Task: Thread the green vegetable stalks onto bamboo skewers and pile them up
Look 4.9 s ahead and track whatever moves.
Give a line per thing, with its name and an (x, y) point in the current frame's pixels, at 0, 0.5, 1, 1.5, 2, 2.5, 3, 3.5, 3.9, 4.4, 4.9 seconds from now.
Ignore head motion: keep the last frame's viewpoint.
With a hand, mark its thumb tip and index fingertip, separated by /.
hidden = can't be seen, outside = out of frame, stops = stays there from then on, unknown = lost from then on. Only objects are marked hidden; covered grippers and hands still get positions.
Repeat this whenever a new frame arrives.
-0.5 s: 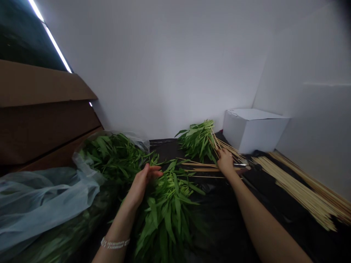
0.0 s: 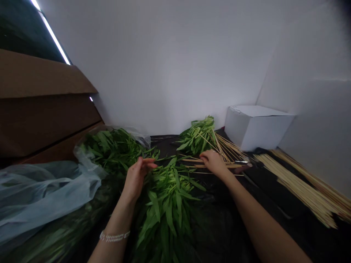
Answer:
bamboo skewer: (211, 167) (209, 169) (205, 161) (204, 166) (204, 164) (205, 164) (204, 160) (200, 166) (196, 166) (191, 172) (191, 172)
leafy green stalk: hidden hidden hidden hidden hidden (170, 184) (157, 173) (160, 174) (159, 176) stops
left hand: (142, 157)/(154, 161) (140, 156)/(150, 160) (155, 165)/(156, 164) (175, 185)/(172, 185) (168, 173)/(168, 176) (175, 190)/(173, 187) (156, 165)/(155, 163) (162, 166)/(163, 163) (160, 164)/(158, 163) (161, 164)/(162, 161) (162, 164)/(163, 160)
right hand: (203, 157)/(200, 158) (202, 168)/(201, 170) (195, 159)/(193, 159) (190, 163)/(189, 163) (191, 161)/(189, 161) (192, 159)/(190, 159) (198, 154)/(194, 152) (189, 160)/(185, 158) (188, 164)/(182, 157) (181, 172)/(175, 167) (182, 171)/(176, 165)

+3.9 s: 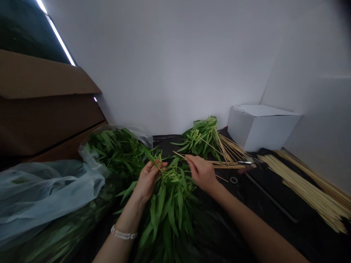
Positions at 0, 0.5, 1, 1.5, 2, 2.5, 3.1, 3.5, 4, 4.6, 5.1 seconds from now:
bamboo skewer: (199, 166) (193, 172) (193, 172) (193, 173) (193, 173) (193, 174) (194, 177) (197, 161) (206, 156) stops
leafy green stalk: (161, 175) (162, 177) (163, 177) (163, 177) (163, 177) (163, 178) (169, 177) (175, 161) (188, 149) stops
leafy green stalk: hidden hidden hidden hidden hidden hidden hidden hidden hidden (174, 187) (164, 179)
left hand: (163, 164)/(161, 162) (163, 164)/(165, 161) (165, 164)/(165, 160) (163, 164)/(163, 162) (164, 164)/(164, 162) (165, 166)/(165, 165) (170, 170)/(172, 171) (169, 166)/(173, 166) (171, 172)/(169, 176) (176, 186)/(182, 184) (170, 172)/(166, 171)
right hand: (190, 164)/(184, 157) (184, 171)/(177, 166) (185, 170)/(179, 165) (184, 171)/(178, 166) (184, 171)/(178, 166) (184, 173)/(177, 167) (179, 175)/(175, 164) (193, 159)/(190, 150) (204, 150)/(204, 143) stops

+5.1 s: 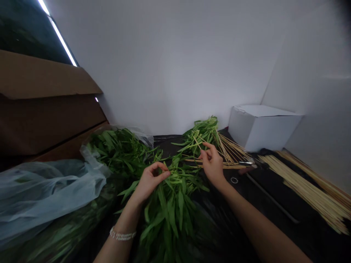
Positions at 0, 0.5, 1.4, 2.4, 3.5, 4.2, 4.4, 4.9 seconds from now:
bamboo skewer: (205, 156) (193, 169) (190, 173) (191, 174) (189, 178) (192, 168) (207, 156) (204, 158)
leafy green stalk: (188, 149) (173, 169) (170, 176) (170, 175) (170, 179) (175, 166) (192, 151) (187, 150)
leafy green stalk: (165, 179) (152, 173) (156, 174) (156, 172) (163, 179) (169, 163) (187, 146) (184, 149)
left hand: (171, 172)/(167, 172) (155, 163)/(161, 160) (152, 157)/(163, 163) (165, 165)/(164, 160) (166, 164)/(167, 164) (165, 164)/(169, 162) (168, 166)/(168, 174) (187, 196)/(181, 196)
right hand: (203, 151)/(203, 144) (186, 166)/(182, 166) (182, 172)/(176, 171) (181, 171)/(176, 171) (179, 175)/(174, 174) (188, 163)/(184, 163) (204, 149)/(202, 149) (201, 151)/(199, 151)

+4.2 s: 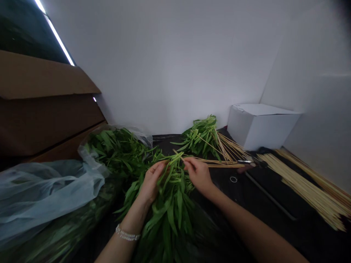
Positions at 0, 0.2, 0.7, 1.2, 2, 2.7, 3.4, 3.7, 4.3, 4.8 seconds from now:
bamboo skewer: (191, 167) (206, 155) (203, 158) (202, 157) (202, 157) (202, 157) (201, 157) (197, 159) (189, 170) (195, 160)
leafy green stalk: (173, 165) (191, 150) (185, 149) (185, 149) (185, 149) (184, 150) (184, 150) (181, 152) (173, 173) (179, 155)
leafy green stalk: (167, 163) (186, 146) (183, 148) (182, 149) (182, 149) (181, 150) (181, 150) (178, 152) (167, 171) (176, 151)
leafy green stalk: hidden hidden hidden (172, 183) (173, 182) (161, 178) (154, 175) (155, 177) (151, 175) (151, 176)
left hand: (164, 163)/(168, 162) (166, 165)/(166, 174) (185, 196)/(179, 196) (169, 181)/(179, 182) (179, 182)/(177, 181) (167, 172)/(167, 170) (157, 165)/(155, 163) (159, 163)/(161, 158) (152, 160)/(150, 158) (151, 160)/(150, 158)
right hand: (186, 163)/(182, 162) (202, 148)/(200, 148) (199, 150)/(197, 150) (198, 150)/(197, 151) (198, 150)/(197, 151) (198, 151)/(196, 152) (197, 151)/(195, 152) (193, 154)/(191, 154) (184, 166)/(180, 168) (190, 156)/(187, 156)

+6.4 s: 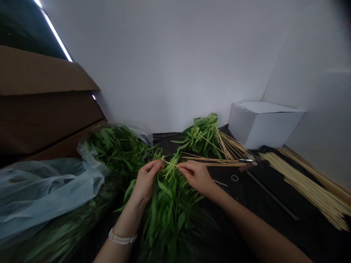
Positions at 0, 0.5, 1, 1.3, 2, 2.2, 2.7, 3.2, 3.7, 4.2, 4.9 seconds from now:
bamboo skewer: (191, 172) (193, 172) (192, 174) (191, 175) (191, 172) (191, 174) (191, 173) (191, 168) (208, 154) (204, 155) (200, 156)
leafy green stalk: (172, 175) (172, 175) (172, 176) (172, 177) (173, 177) (173, 178) (172, 177) (174, 171) (194, 143) (191, 145) (183, 150)
leafy green stalk: (168, 173) (169, 174) (169, 174) (169, 175) (171, 177) (171, 177) (170, 177) (171, 169) (192, 141) (189, 142) (180, 148)
leafy green stalk: (160, 176) (161, 176) (161, 177) (161, 178) (165, 178) (167, 178) (167, 177) (167, 169) (191, 140) (187, 141) (177, 146)
leafy green stalk: hidden hidden hidden hidden hidden hidden hidden hidden hidden (181, 192) (165, 174)
left hand: (163, 163)/(162, 161) (165, 164)/(164, 163) (166, 165)/(165, 165) (168, 167)/(167, 167) (169, 167)/(168, 167) (171, 168)/(170, 168) (167, 165)/(168, 163) (166, 163)/(167, 158) (186, 189)/(191, 189) (190, 193)/(189, 195) (162, 160)/(168, 158)
right hand: (180, 169)/(176, 168) (181, 170)/(175, 169) (181, 172)/(175, 170) (181, 172)/(174, 171) (180, 172)/(175, 171) (179, 173)/(174, 172) (180, 172)/(175, 170) (185, 165)/(179, 164) (203, 147)/(201, 145) (201, 149)/(198, 147) (197, 151)/(192, 149)

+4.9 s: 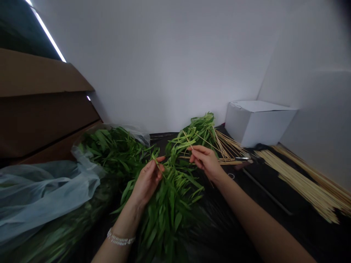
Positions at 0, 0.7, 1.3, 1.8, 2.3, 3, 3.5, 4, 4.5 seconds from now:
bamboo skewer: (196, 156) (181, 179) (184, 169) (184, 169) (184, 170) (185, 171) (196, 155) (203, 154) (200, 154)
leafy green stalk: (179, 150) (182, 198) (172, 177) (172, 177) (172, 178) (172, 178) (178, 156) (189, 144) (187, 144)
leafy green stalk: (176, 148) (177, 198) (169, 177) (169, 176) (169, 177) (169, 178) (175, 154) (187, 142) (185, 142)
leafy green stalk: (173, 146) (171, 198) (165, 176) (165, 176) (166, 176) (166, 177) (172, 154) (186, 140) (184, 141)
leafy green stalk: (161, 175) (154, 170) (155, 174) (156, 174) (157, 175) (161, 177) (169, 153) (184, 139) (182, 139)
left hand: (158, 161)/(164, 158) (154, 160)/(154, 159) (158, 163)/(158, 160) (158, 163)/(158, 160) (160, 163)/(158, 161) (162, 165)/(162, 165) (155, 160)/(155, 155) (187, 190)/(195, 188) (186, 193)/(191, 192)
right hand: (193, 150)/(188, 149) (183, 182)/(177, 181) (180, 170)/(176, 169) (180, 169)/(176, 169) (180, 170)/(176, 169) (179, 171)/(173, 171) (191, 152)/(189, 150) (198, 148)/(196, 144) (196, 149)/(194, 146)

